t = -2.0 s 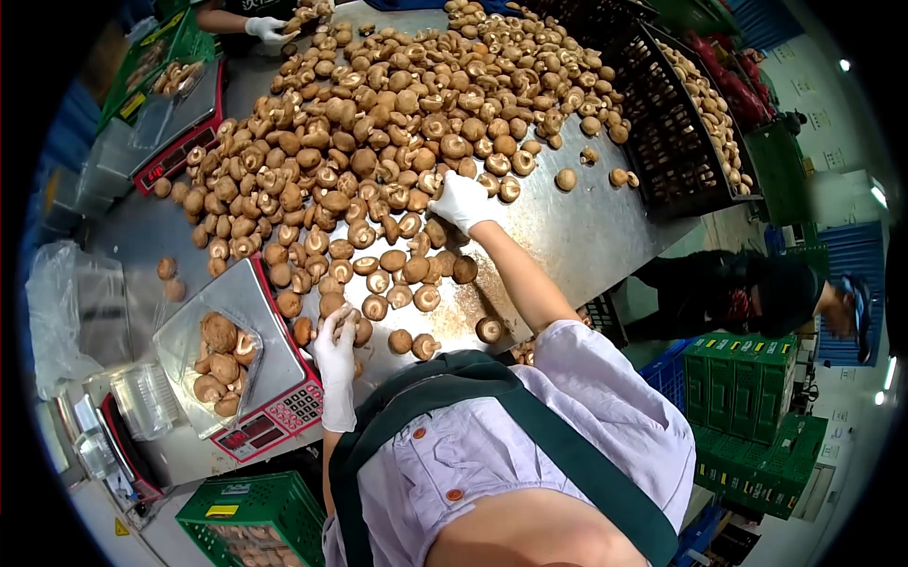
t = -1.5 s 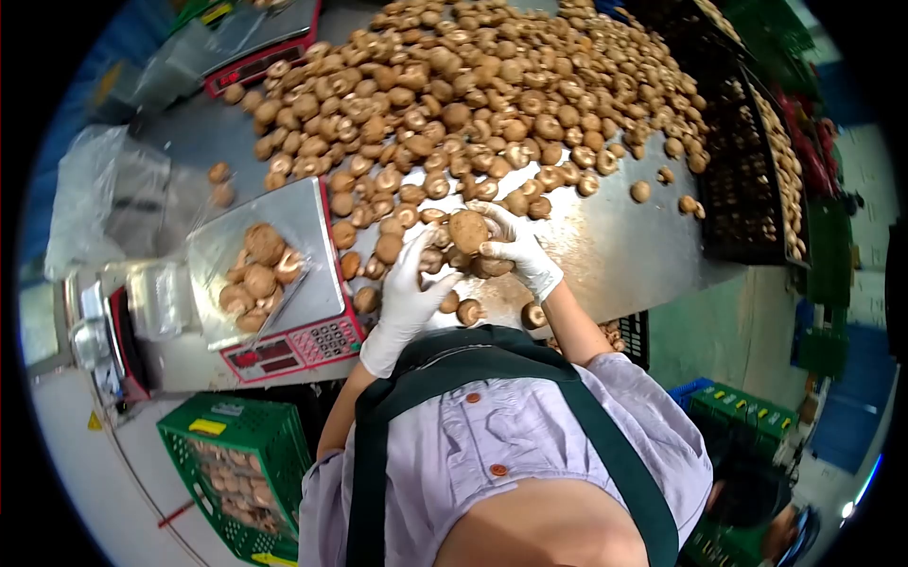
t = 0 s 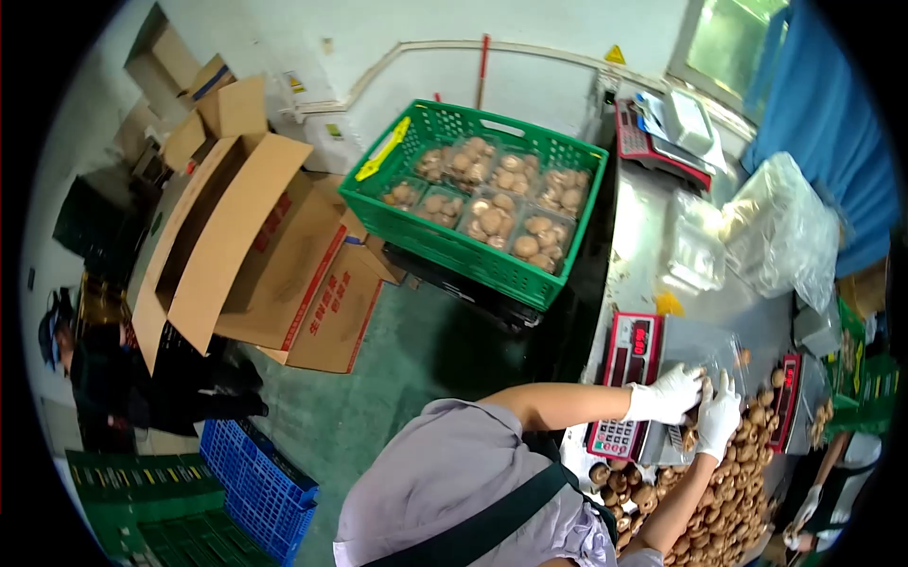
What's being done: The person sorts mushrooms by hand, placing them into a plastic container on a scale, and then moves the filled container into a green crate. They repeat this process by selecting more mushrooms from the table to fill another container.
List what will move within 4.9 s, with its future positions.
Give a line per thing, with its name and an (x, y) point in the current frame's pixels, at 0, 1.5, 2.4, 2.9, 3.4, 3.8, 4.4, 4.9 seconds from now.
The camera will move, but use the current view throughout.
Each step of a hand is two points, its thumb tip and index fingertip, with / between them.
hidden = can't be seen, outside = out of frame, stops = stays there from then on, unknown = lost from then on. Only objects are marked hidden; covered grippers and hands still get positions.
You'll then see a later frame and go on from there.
clear plastic clamshell container of mushrooms: (697, 401) (697, 401) (700, 411) (693, 409) (684, 456) (661, 498) (651, 503) (678, 461)
large brown mushroom: hidden (725, 471) (680, 526) (674, 480) (652, 493) hidden hidden hidden
left hand: (685, 423)/(696, 387) (610, 305)/(616, 302) (739, 336)/(741, 340) (668, 394)/(668, 391) (667, 440)/(679, 436) (652, 466)/(679, 469) (654, 472)/(678, 459) (669, 425)/(680, 414)
right hand: (709, 383)/(725, 372) (726, 469)/(739, 460) (706, 516)/(702, 503) (691, 462)/(689, 458) (661, 482)/(668, 479) (651, 487)/(671, 484) (639, 500)/(660, 494) (628, 496)/(633, 485)

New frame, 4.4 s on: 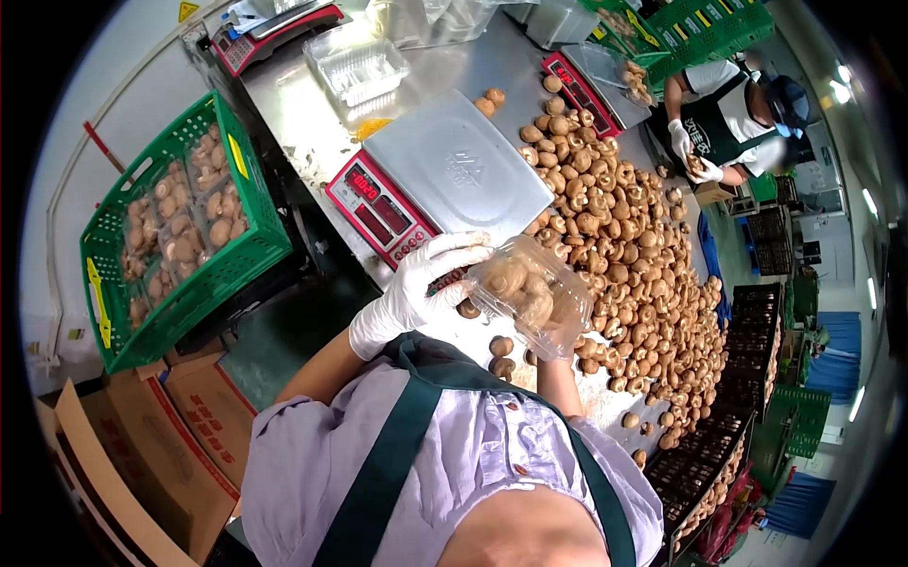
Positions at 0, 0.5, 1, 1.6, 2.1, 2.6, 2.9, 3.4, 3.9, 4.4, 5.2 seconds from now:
clear plastic clamshell container of mushrooms: (528, 293) (506, 239) (500, 190) (518, 185) (521, 192) (513, 199) (519, 197) (514, 193) stops
large brown mushroom: hidden hidden (526, 264) (514, 259) (515, 254) (511, 263) (513, 262) (545, 260) (487, 212) stops
round brown mushroom: hidden hidden hidden hidden hidden (481, 221) (481, 221) (494, 196) (457, 174) (477, 229) hidden
brown mushroom: hidden hidden hidden hidden hidden hidden hidden hidden hidden (544, 323) (563, 419)
left hand: (474, 285)/(484, 249) (451, 226)/(452, 205) (475, 206)/(484, 146) (492, 222)/(502, 179) (499, 215)/(504, 183) (505, 135)/(504, 127) (501, 176)/(509, 162) (486, 191)/(485, 190) (441, 157)/(453, 169) (493, 234)/(490, 224) (452, 107)/(465, 100)
right hand: (525, 291)/(540, 266) (507, 302)/(501, 289) (532, 237)/(533, 233) (522, 227)/(516, 227) (525, 227)/(519, 225) (520, 236)/(513, 234) (523, 232)/(514, 230) (561, 267)/(554, 237) (481, 227)/(502, 187) (549, 315)/(543, 305) (589, 416)/(592, 419)

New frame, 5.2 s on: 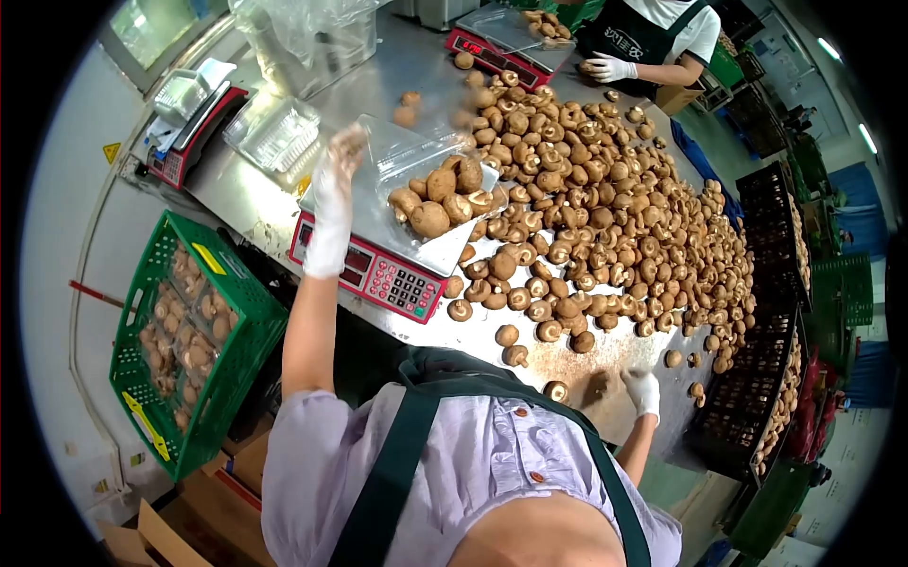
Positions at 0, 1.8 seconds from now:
clear plastic clamshell container of mushrooms: (437, 191) (438, 278)
left hand: (341, 145)/(356, 129) (384, 269)/(371, 245)
right hand: (623, 372)/(629, 374) (499, 245)/(499, 240)

